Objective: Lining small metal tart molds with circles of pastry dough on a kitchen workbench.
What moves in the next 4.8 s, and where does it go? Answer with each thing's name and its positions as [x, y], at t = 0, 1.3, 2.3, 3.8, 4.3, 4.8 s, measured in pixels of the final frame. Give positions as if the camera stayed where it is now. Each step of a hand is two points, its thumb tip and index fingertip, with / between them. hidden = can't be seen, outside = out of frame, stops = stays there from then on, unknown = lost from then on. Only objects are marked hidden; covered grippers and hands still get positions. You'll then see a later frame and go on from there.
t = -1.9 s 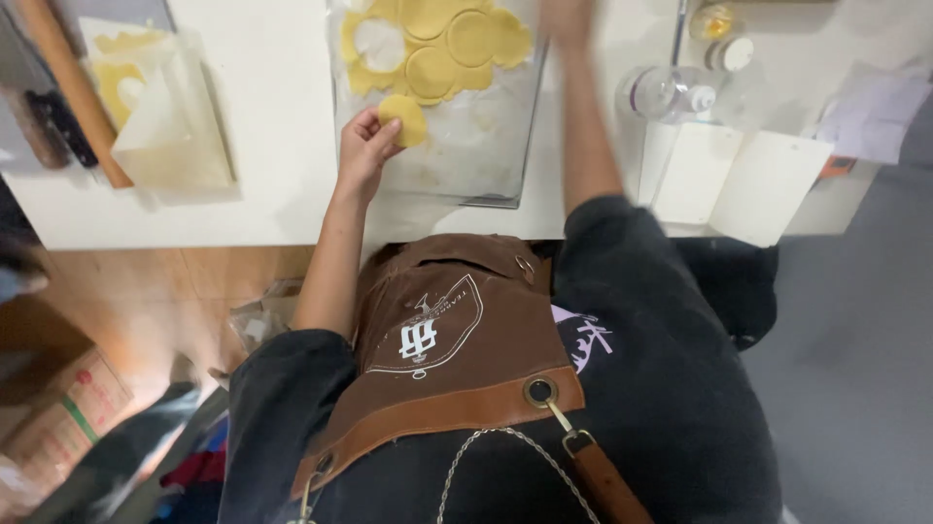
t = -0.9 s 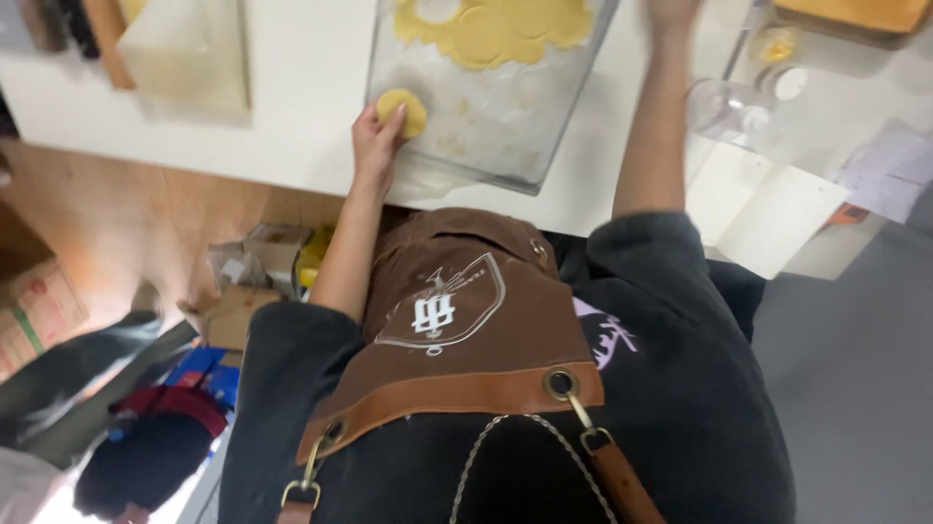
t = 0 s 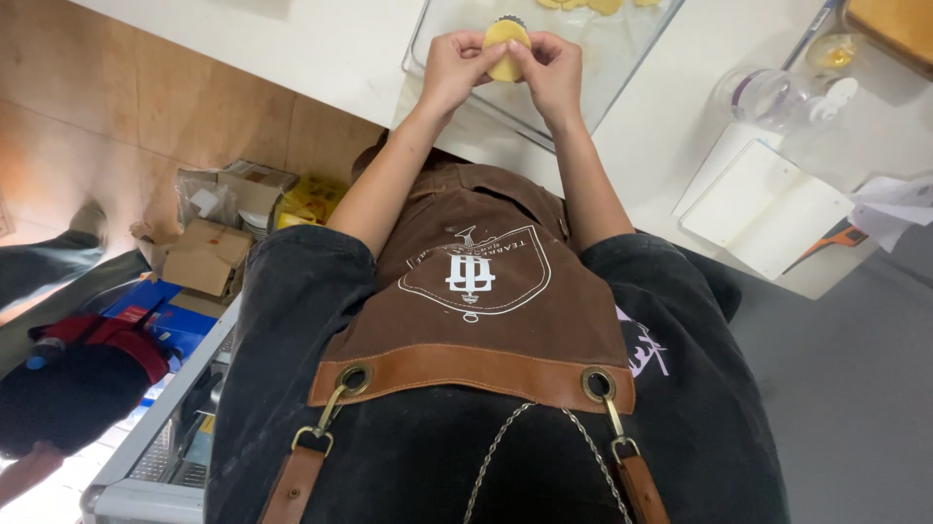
round yellow pastry dough piece: [506, 49] [502, 59] [504, 71] [543, 44] [533, 53] [532, 39]
small fluted metal tart mold: [509, 32] hidden hidden [536, 41] [523, 53] [519, 44]
left hand: [500, 51]/[498, 49] [493, 60]/[486, 50] [493, 66]/[490, 58] [540, 56]/[546, 22] [526, 80]/[532, 27] [509, 43]/[535, 10]
right hand: [512, 47]/[510, 44] [510, 62]/[519, 66] [506, 62]/[517, 62] [532, 76]/[542, 66] [521, 85]/[527, 72] [515, 77]/[522, 66]

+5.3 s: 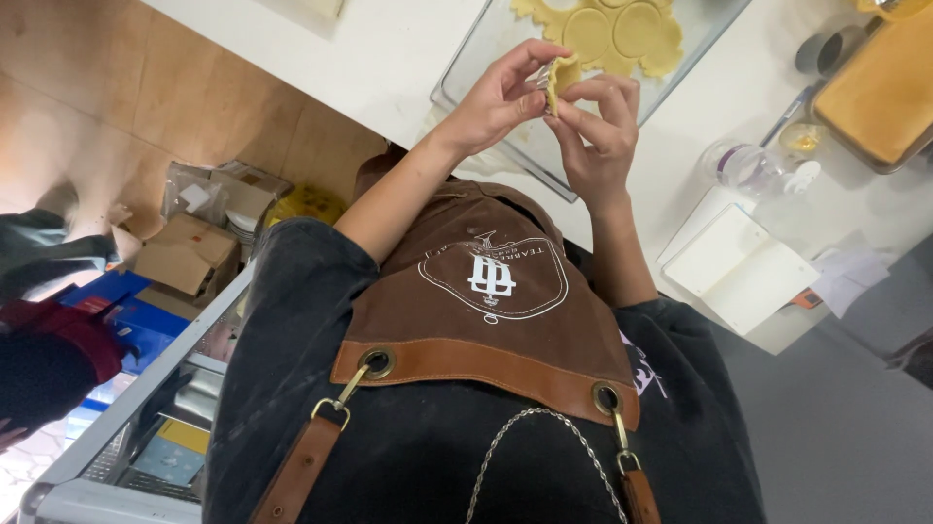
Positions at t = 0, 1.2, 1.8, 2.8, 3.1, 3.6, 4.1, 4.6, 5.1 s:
round yellow pastry dough piece: [561, 82] [573, 91] [569, 95] [589, 104] [590, 103] [594, 110] [590, 99] [584, 102] [574, 114]
small fluted metal tart mold: [550, 83] [560, 96] [558, 95] [575, 105] [576, 103] [578, 108] [577, 102] [568, 100] [557, 111]
left hand: [550, 107]/[568, 60] [557, 116]/[573, 72] [555, 113]/[581, 64] [574, 133]/[596, 81] [569, 127]/[594, 87] [570, 125]/[600, 114] [573, 130]/[600, 124] [561, 124]/[591, 62] [556, 156]/[579, 80]
right hand: [544, 113]/[543, 108] [543, 126]/[559, 114] [542, 124]/[555, 114] [565, 126]/[567, 117] [567, 126]/[577, 112] [564, 140]/[577, 135] [566, 134]/[575, 126] [555, 112]/[562, 122] [548, 134]/[553, 138]

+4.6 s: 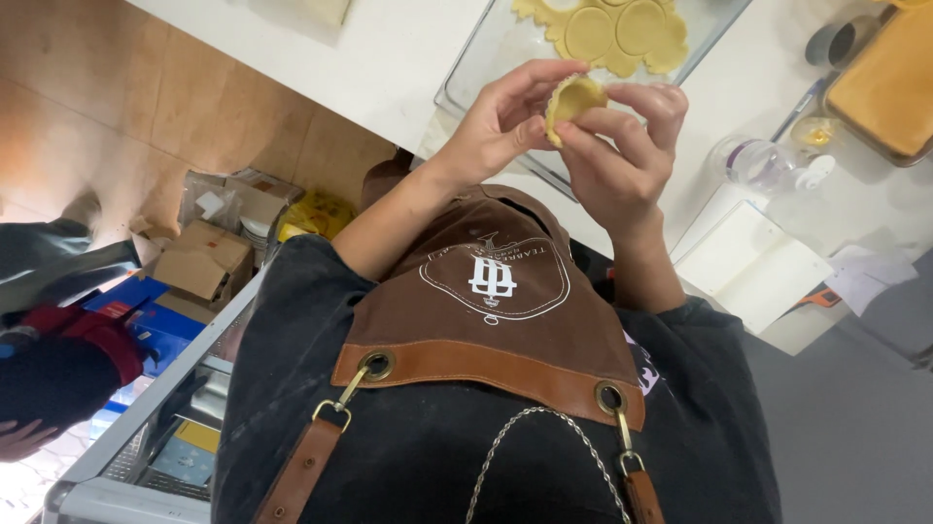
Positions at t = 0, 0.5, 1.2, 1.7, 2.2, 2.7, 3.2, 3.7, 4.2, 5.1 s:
round yellow pastry dough piece: [576, 108] [566, 121] [564, 121] [562, 120] [560, 110] [566, 103] [559, 98] [565, 103] [560, 106] [555, 89]
small fluted metal tart mold: [560, 106] [549, 117] [546, 119] [545, 117] [544, 107] [550, 102] [546, 96] [549, 105] [545, 103] [544, 85]
left hand: [553, 130]/[583, 68] [550, 162]/[569, 87] [546, 166]/[560, 92] [547, 170]/[569, 84] [531, 125]/[569, 78] [551, 132]/[562, 71] [548, 114]/[568, 61] [545, 120]/[566, 61] [538, 123]/[563, 74] [552, 93]/[567, 81]
right hand: [548, 118]/[555, 128] [542, 140]/[547, 145] [545, 142]/[548, 154] [533, 142]/[543, 144] [536, 131]/[545, 138] [543, 133]/[556, 132] [531, 131]/[549, 109] [540, 130]/[554, 130] [532, 128]/[542, 130] [550, 78]/[559, 73]

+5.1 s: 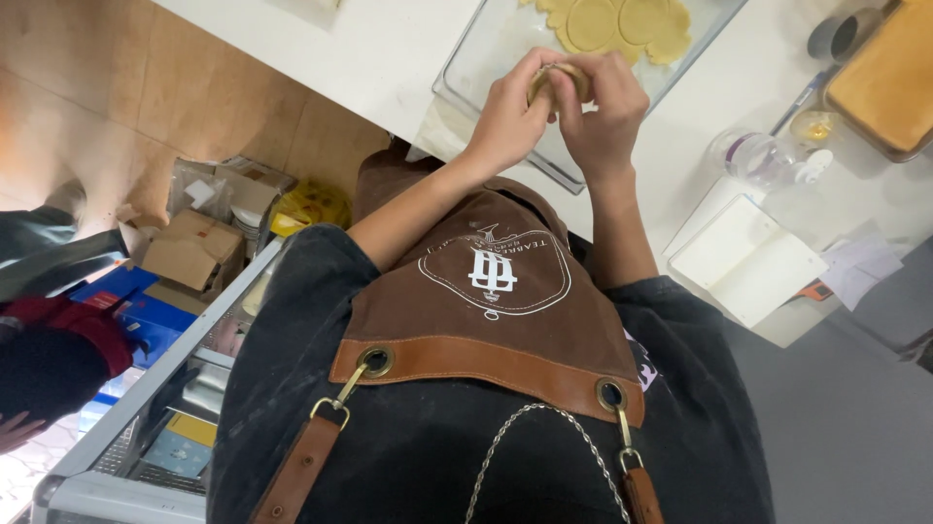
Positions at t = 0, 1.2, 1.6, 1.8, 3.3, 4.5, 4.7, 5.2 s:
round yellow pastry dough piece: [560, 80] [557, 93] [542, 100] [548, 99] [552, 86] [568, 84] [569, 87] [565, 91]
left hand: [557, 84]/[572, 72] [547, 61]/[572, 86] [532, 65]/[554, 91] [542, 69]/[557, 95] [535, 72]/[564, 65] [561, 78]/[585, 46] [561, 91]/[586, 49] [560, 87]/[573, 56]
right hand: [555, 69]/[565, 64] [587, 69]/[576, 65] [561, 75]/[564, 67] [572, 77]/[571, 64] [580, 84]/[587, 71] [575, 74]/[579, 63] [576, 81]/[579, 66] [574, 89]/[574, 73]

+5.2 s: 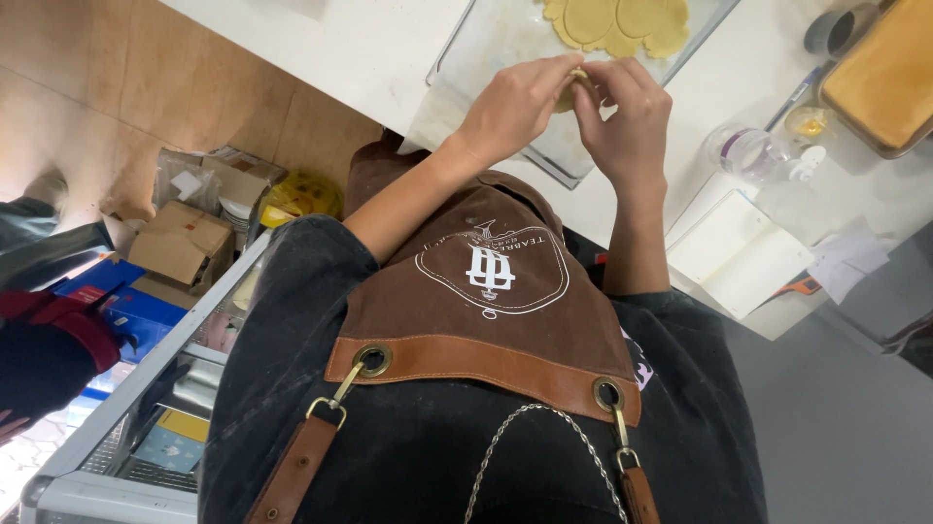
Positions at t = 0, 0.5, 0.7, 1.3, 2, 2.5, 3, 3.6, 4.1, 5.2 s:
round yellow pastry dough piece: [569, 89] [564, 92] [566, 95] [563, 98] [558, 91] [545, 103] [553, 96] [541, 100] [563, 98] [565, 103]
left hand: [563, 84]/[577, 53] [556, 84]/[560, 66] [551, 94]/[562, 68] [553, 93]/[554, 83] [546, 54]/[571, 68] [546, 62]/[560, 86] [543, 64]/[556, 80] [539, 60]/[549, 84] [555, 64]/[588, 80] [562, 94]/[573, 83]
right hand: [578, 87]/[579, 70] [574, 89]/[576, 75] [580, 86]/[583, 84] [577, 90]/[579, 83] [570, 87]/[577, 81] [565, 112]/[578, 107] [552, 90]/[564, 80] [573, 88]/[568, 93] [574, 86]/[576, 68] [572, 103]/[575, 85]

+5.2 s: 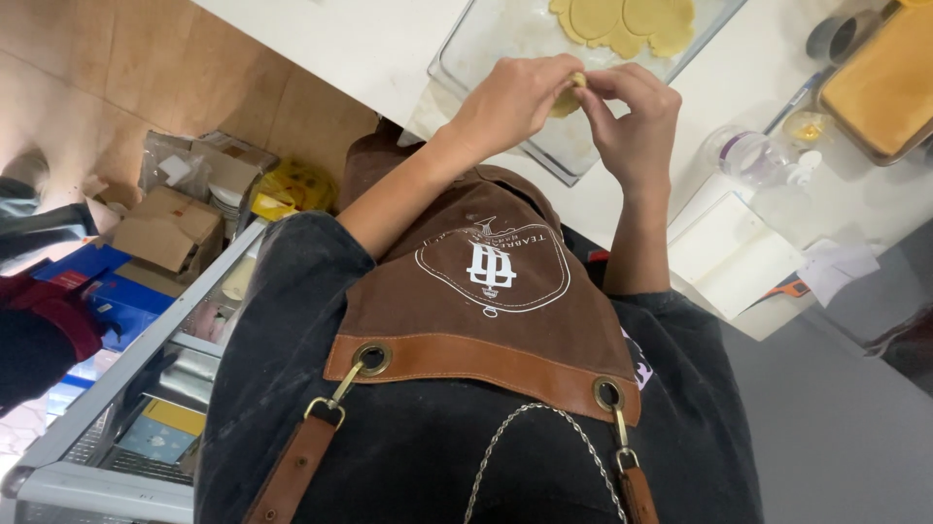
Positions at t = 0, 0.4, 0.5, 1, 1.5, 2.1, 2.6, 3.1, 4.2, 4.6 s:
left hand: [565, 86]/[577, 75] [563, 83]/[570, 63] [562, 88]/[566, 77] [556, 86]/[559, 79] [541, 93]/[541, 89] [553, 90]/[547, 87] [539, 96]/[544, 80] [555, 70]/[588, 60] [556, 116]/[598, 48] [561, 121]/[597, 45]
right hand: [576, 95]/[580, 77] [586, 88]/[591, 81] [582, 91]/[586, 82] [589, 90]/[591, 89] [576, 92]/[576, 81] [583, 88]/[583, 92] [573, 89]/[573, 86] [565, 98]/[566, 99] [550, 107]/[562, 99] [544, 109]/[558, 94]

